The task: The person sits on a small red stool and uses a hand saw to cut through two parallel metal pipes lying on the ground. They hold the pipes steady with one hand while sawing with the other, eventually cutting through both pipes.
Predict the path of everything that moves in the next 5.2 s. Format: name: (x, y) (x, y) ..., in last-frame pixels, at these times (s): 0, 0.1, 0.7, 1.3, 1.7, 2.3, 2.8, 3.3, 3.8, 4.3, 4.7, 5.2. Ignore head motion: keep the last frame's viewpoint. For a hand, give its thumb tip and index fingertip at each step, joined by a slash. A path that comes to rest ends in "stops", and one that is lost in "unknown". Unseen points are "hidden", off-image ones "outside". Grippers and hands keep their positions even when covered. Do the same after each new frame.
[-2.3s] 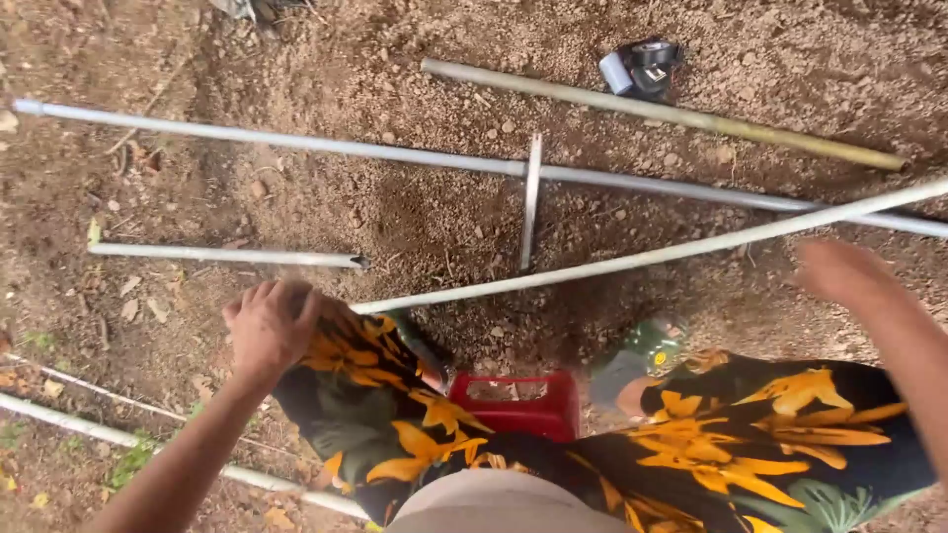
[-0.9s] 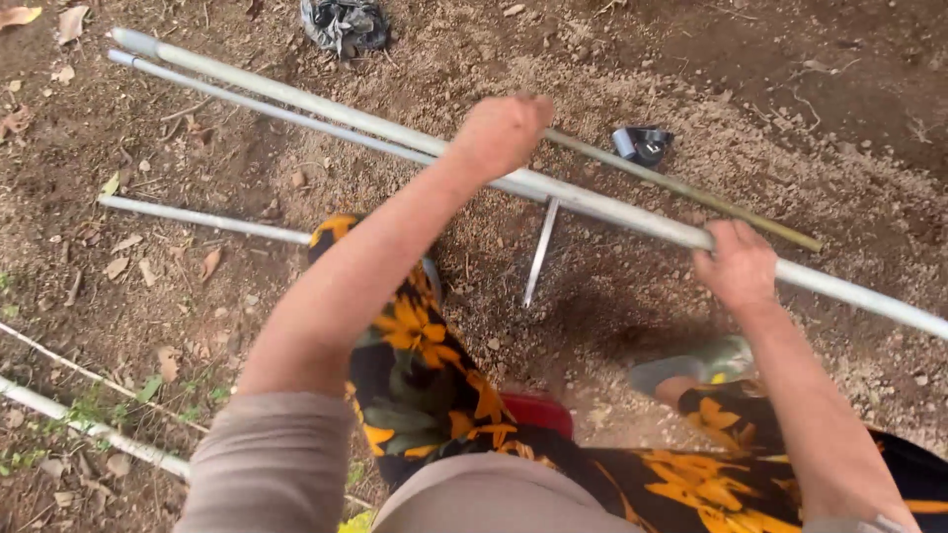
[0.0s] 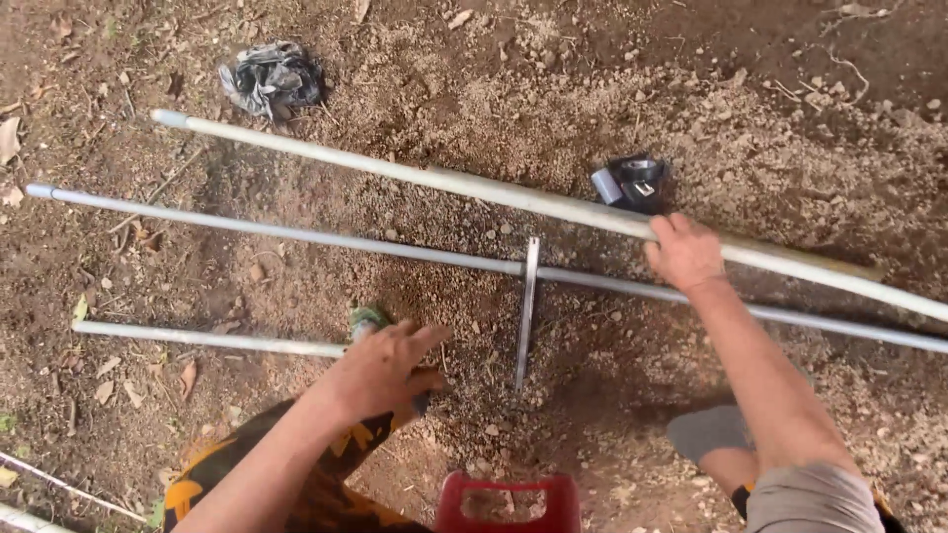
long white pipe: (570, 210) (583, 189) (606, 191) stops
long blue-grey pipe: (511, 268) (511, 268) (511, 268) (511, 268) (511, 268) (530, 261) (554, 261) (547, 259) (540, 267) (541, 279) stops
metal hand saw blade: (526, 314) (526, 314) (526, 314) (528, 312) (528, 316) (600, 327) (650, 308) (596, 326) (592, 306) (604, 324) (559, 319) (554, 312)
left hand: (443, 385)/(447, 340) (458, 384)/(461, 340) (468, 369)/(479, 324) (449, 386)/(455, 338) (439, 383)/(446, 340) (511, 272)/(506, 256) (538, 271)/(517, 243) (528, 264)/(523, 252) (518, 277)/(515, 255) (531, 280)/(526, 264) (532, 278)/(527, 269) (538, 281)/(534, 270)
right hand: (650, 241)/(657, 232) (655, 203)/(660, 210) (634, 224)/(646, 208) (509, 341)/(531, 336) (521, 342)/(533, 342) (598, 363)/(610, 363) (646, 354)/(644, 343) (588, 381)/(600, 350) (581, 350)/(594, 336) (586, 379)/(610, 345) (541, 375)/(558, 340) (540, 369)/(556, 337)

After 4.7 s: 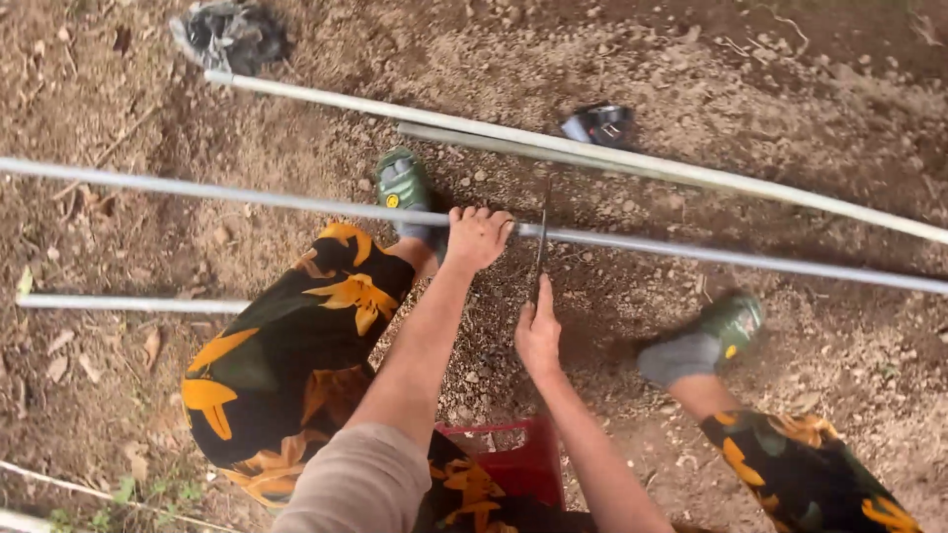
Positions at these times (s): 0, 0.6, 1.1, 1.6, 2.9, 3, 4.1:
metal hand saw blade: (539, 259) (507, 249) (497, 250) (498, 238) (510, 243) (508, 240) (506, 224)
right hand: (524, 309)/(540, 276) (523, 306)/(536, 276) (518, 308)/(528, 278) (580, 293)/(549, 277) (533, 305)/(540, 285) (525, 304)/(536, 272) (526, 302)/(529, 262)

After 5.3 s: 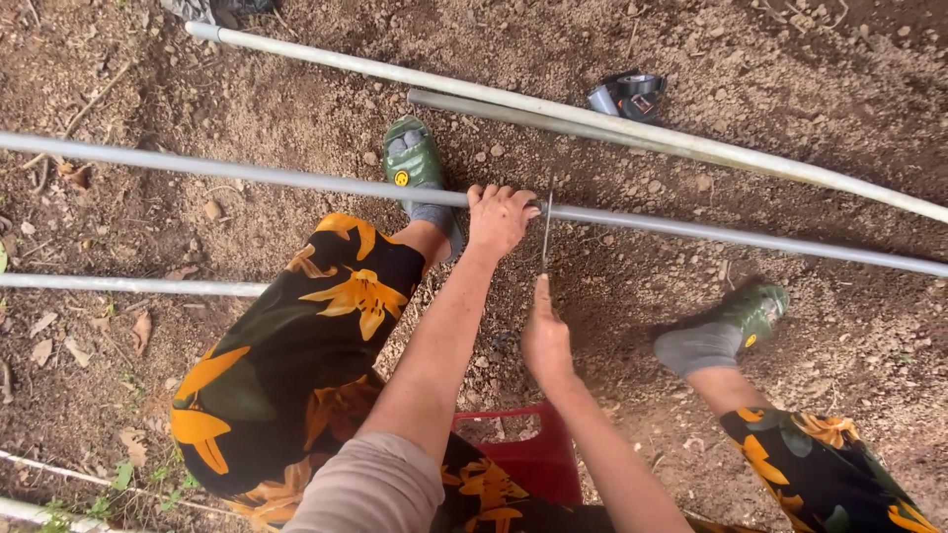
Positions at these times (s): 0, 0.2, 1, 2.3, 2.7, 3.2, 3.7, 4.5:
long blue-grey pipe: (539, 209) (538, 208) (537, 209) (541, 200) (542, 194) (543, 191) (553, 164) (564, 107)
metal hand saw blade: (545, 261) (547, 261) (550, 212) (552, 224) (554, 227) (553, 230) (570, 196) (575, 122)
left hand: (535, 210)/(530, 197) (534, 209)/(529, 198) (535, 209)/(530, 196) (536, 205)/(529, 188) (539, 197)/(532, 181) (539, 194)/(532, 180) (547, 165)/(541, 150) (556, 114)/(557, 91)
right hand: (538, 327)/(544, 275) (550, 328)/(549, 277) (545, 268)/(550, 227) (547, 286)/(553, 241) (547, 288)/(552, 245) (548, 289)/(553, 248) (560, 263)/(572, 214) (567, 183)/(576, 138)

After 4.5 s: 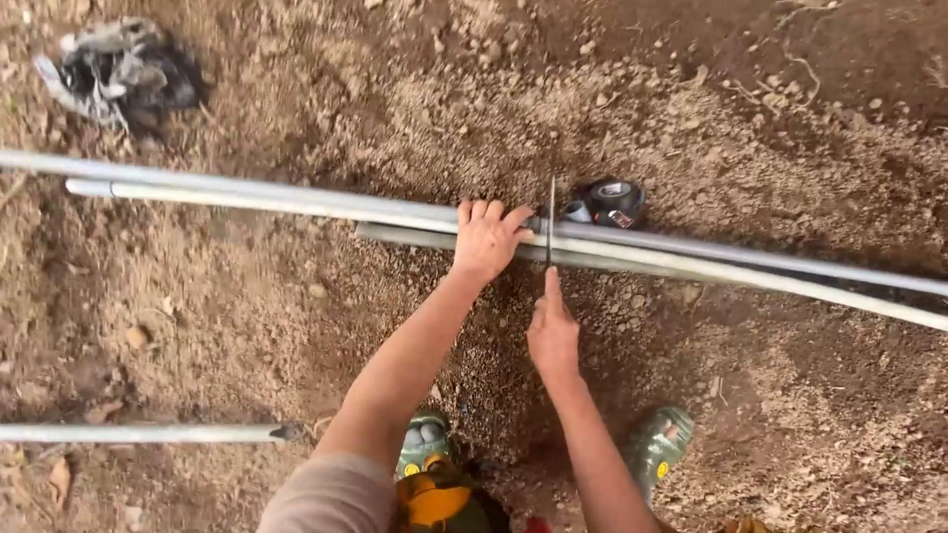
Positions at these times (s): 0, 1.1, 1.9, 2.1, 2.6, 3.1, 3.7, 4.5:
metal hand saw blade: (550, 249) (542, 273) (547, 253) (545, 268) (547, 271) (545, 279) (546, 263) (545, 291)
right hand: (544, 313)/(552, 269) (534, 335)/(543, 293) (539, 309)/(548, 271) (533, 324)/(542, 285) (540, 329)/(550, 292) (534, 337)/(544, 298) (537, 316)/(546, 277) (535, 349)/(544, 309)

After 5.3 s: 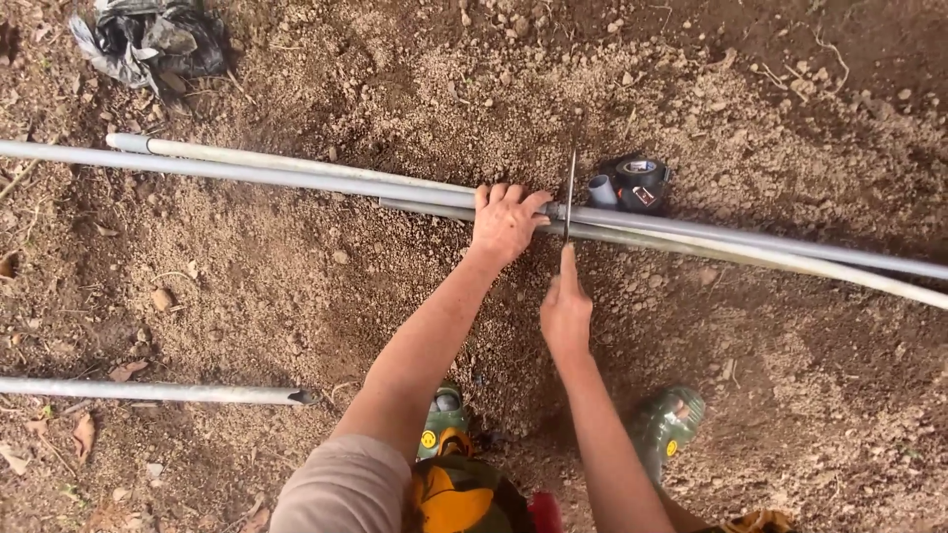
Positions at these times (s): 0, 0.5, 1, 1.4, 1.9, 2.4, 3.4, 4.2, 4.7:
metal hand saw blade: (567, 227) (567, 258) (565, 266) (566, 234) (567, 244) (565, 256) (563, 268) (569, 216) (569, 220)
right hand: (556, 284)/(567, 247) (559, 317)/(570, 275) (552, 320)/(562, 280) (556, 290)/(566, 251) (555, 300)/(564, 263) (553, 310)/(564, 273) (552, 323)/(561, 287) (556, 273)/(568, 234) (555, 278)/(569, 238)

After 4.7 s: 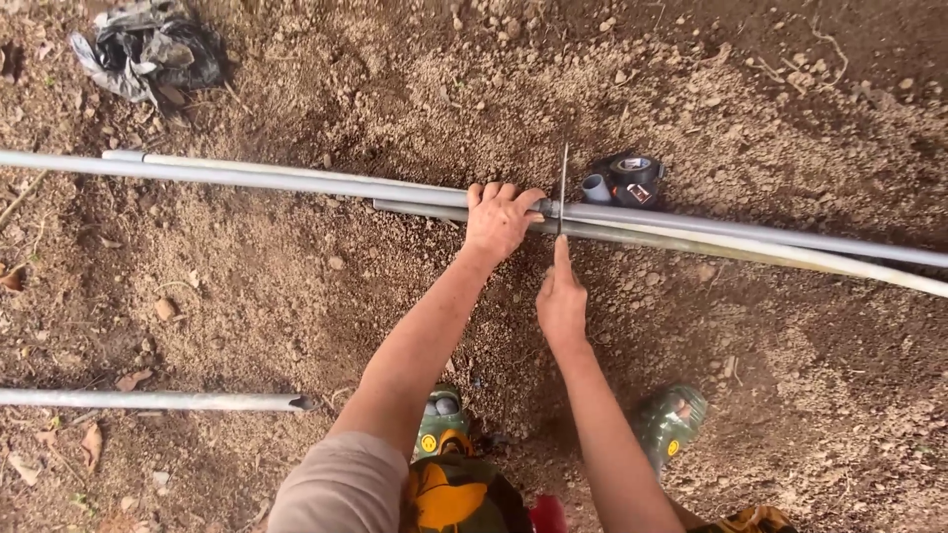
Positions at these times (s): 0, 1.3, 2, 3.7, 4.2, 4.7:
metal hand saw blade: (561, 219) (558, 266) (561, 252) (555, 253) (551, 250) (551, 246)
left hand: (537, 215)/(540, 191) (536, 218)/(537, 195) (534, 199)/(539, 168) unknown
right hand: (549, 278)/(561, 237) (547, 322)/(557, 284) (552, 315)/(560, 270) (545, 319)/(554, 271) (543, 309)/(553, 268) (540, 307)/(547, 266)

